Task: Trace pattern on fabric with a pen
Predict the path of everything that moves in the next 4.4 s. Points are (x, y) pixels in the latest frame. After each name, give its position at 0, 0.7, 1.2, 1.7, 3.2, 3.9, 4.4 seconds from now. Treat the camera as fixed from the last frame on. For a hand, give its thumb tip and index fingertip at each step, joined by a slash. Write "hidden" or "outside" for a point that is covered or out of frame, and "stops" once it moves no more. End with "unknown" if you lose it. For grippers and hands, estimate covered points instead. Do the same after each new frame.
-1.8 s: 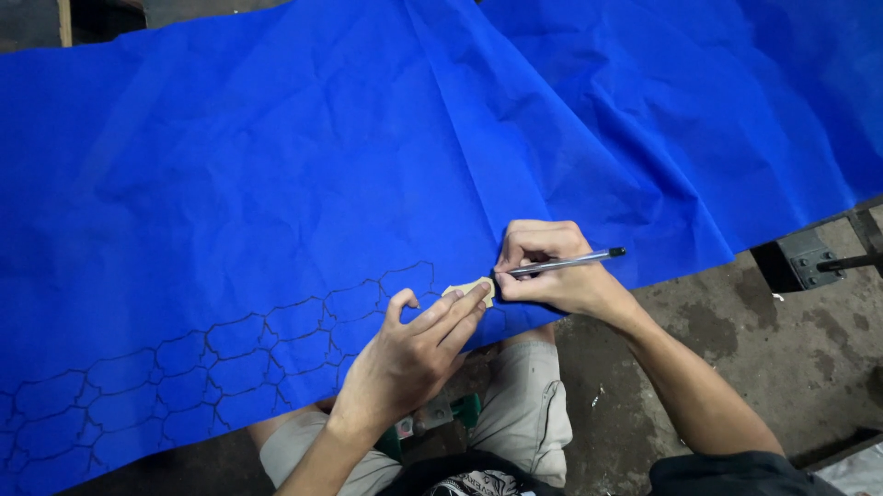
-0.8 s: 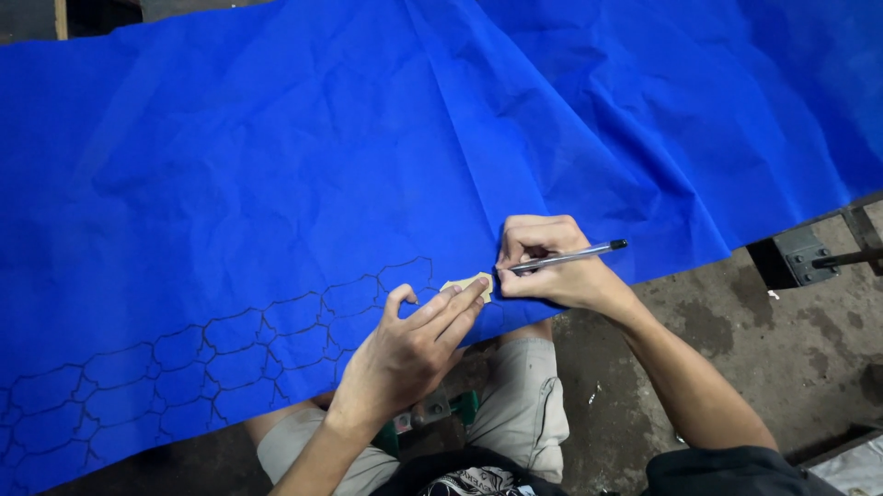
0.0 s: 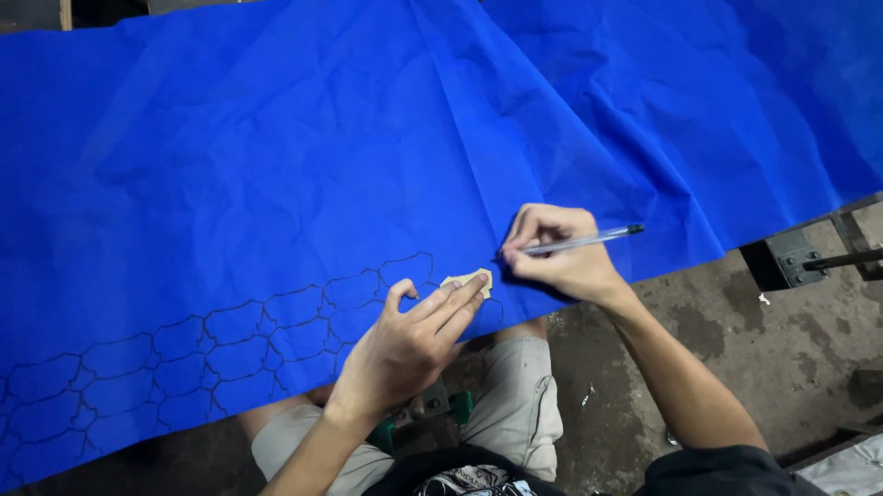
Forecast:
clear ballpoint pen with black end: (570, 242) (544, 275) (543, 276) (541, 274) (525, 297) (518, 300) (514, 301)
left hand: (455, 329)/(484, 290) (457, 346)/(470, 300) (440, 348)/(464, 317) (447, 360)/(453, 296) (465, 289)/(455, 277) stops
right hand: (503, 255)/(519, 258) (491, 278)/(486, 276) (487, 280)/(482, 277) (486, 279)/(483, 276) (455, 301)/(465, 295) (446, 303)/(460, 297) (444, 301)/(458, 302)

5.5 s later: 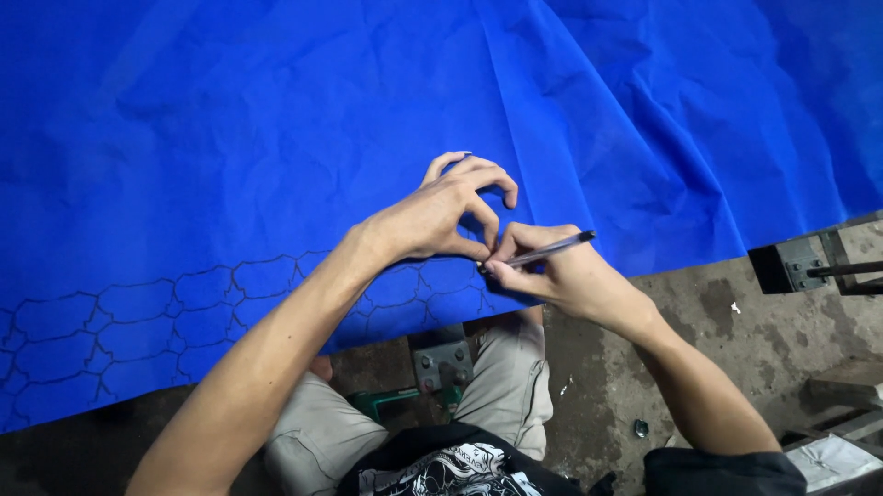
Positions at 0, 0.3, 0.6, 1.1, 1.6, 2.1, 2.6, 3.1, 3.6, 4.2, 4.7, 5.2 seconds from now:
clear ballpoint pen with black end: (538, 254) (531, 243) (538, 242) (536, 236) (533, 235) (537, 244) (542, 247) (542, 253) (599, 259) (574, 271) (571, 268) (572, 263)
small beige cardboard template: (486, 263) hidden hidden hidden hidden hidden hidden hidden (503, 261) (508, 254) (504, 251) (501, 251)
left hand: (492, 261)/(486, 254) (490, 262)/(485, 255) (490, 263)/(485, 256) (489, 264)/(484, 254) (490, 264)/(485, 255) (488, 262)/(485, 254) (489, 263)/(486, 255) (490, 263)/(489, 255) (500, 267)/(494, 255) (475, 278)/(502, 262) (463, 300)/(498, 268) (458, 309)/(499, 268)
right hand: (488, 270)/(500, 267) (483, 270)/(500, 272) (483, 271)/(498, 274) (484, 268)/(493, 268) (486, 267)/(493, 265) (485, 270)/(491, 270) (490, 271)/(494, 272) (487, 271)/(493, 273) (541, 234)/(537, 232) (531, 250)/(526, 247) (527, 250)/(522, 244) (523, 255)/(515, 239)

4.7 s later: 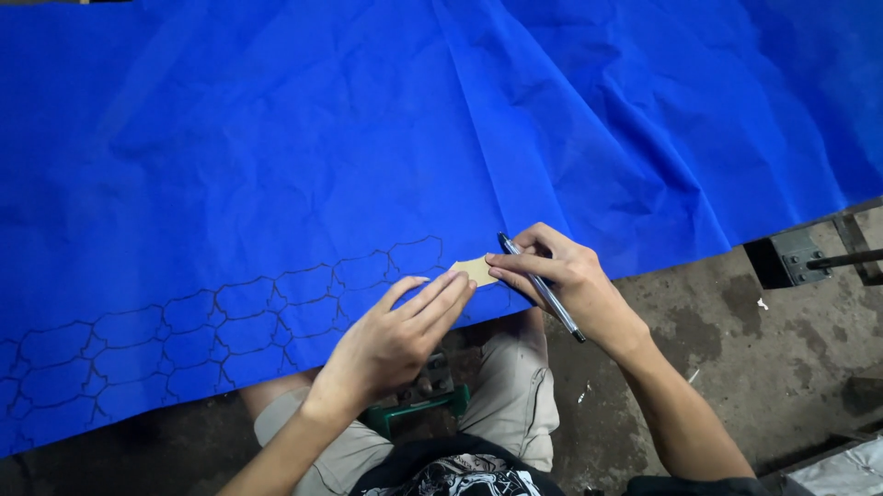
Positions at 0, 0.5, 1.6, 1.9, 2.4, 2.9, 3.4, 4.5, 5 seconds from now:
clear ballpoint pen with black end: (541, 287) (539, 282) (500, 228) (497, 228) (490, 223) (490, 219) (492, 217) (496, 217) (501, 219)
right hand: (496, 270)/(490, 265) (491, 276)/(481, 261) (461, 260)/(462, 260) (460, 259)/(461, 260) (460, 261)/(465, 256) (461, 263)/(464, 256) (464, 260)/(467, 253) stops

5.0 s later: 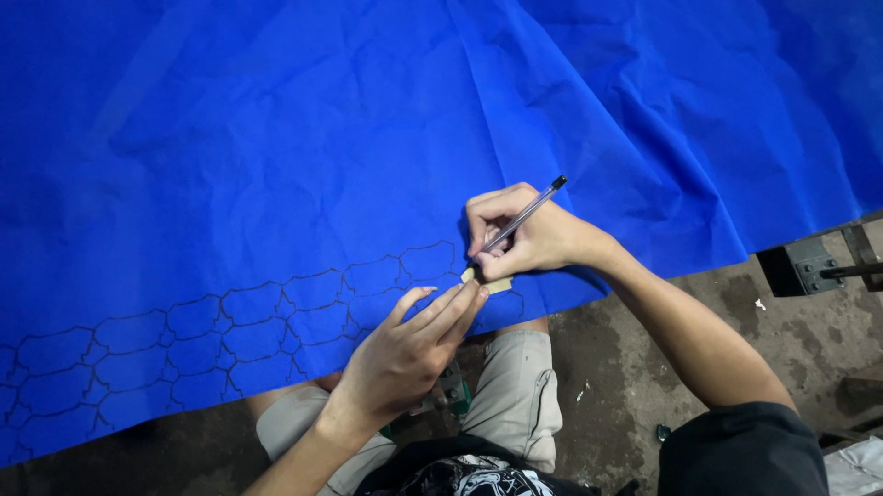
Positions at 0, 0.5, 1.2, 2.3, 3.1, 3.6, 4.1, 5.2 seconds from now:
clear ballpoint pen with black end: (519, 220) (518, 219) (558, 243) (559, 268) (566, 252) (550, 227) (541, 243) (535, 234)
left hand: (445, 336)/(485, 293) (446, 335)/(486, 292) (450, 335)/(486, 293) (479, 341)/(500, 287) (458, 337)/(498, 304) (461, 333)/(500, 292) (460, 331)/(497, 295) (474, 334)/(499, 296)
right hand: (480, 256)/(482, 256) (478, 257)/(481, 259) (520, 233)/(496, 232) (512, 283)/(505, 268) (522, 265)/(504, 246) (494, 253)/(503, 245) (481, 263)/(493, 262) (482, 266)/(495, 267)

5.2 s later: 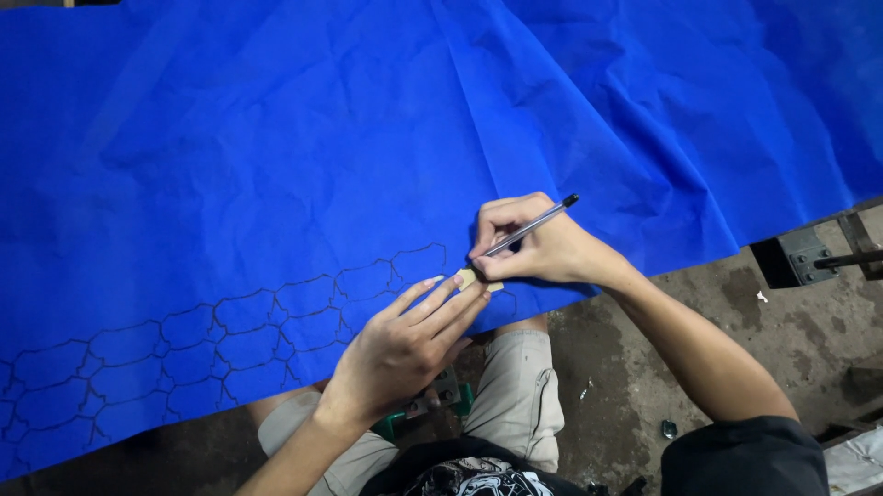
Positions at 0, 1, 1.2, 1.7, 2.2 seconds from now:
clear ballpoint pen with black end: (523, 231) (515, 225) (531, 217) (531, 212) (517, 221)
right hand: (472, 265)/(484, 266) (470, 265)/(481, 261) (487, 265)/(502, 255) (494, 261)/(509, 251) (473, 264)/(490, 257)

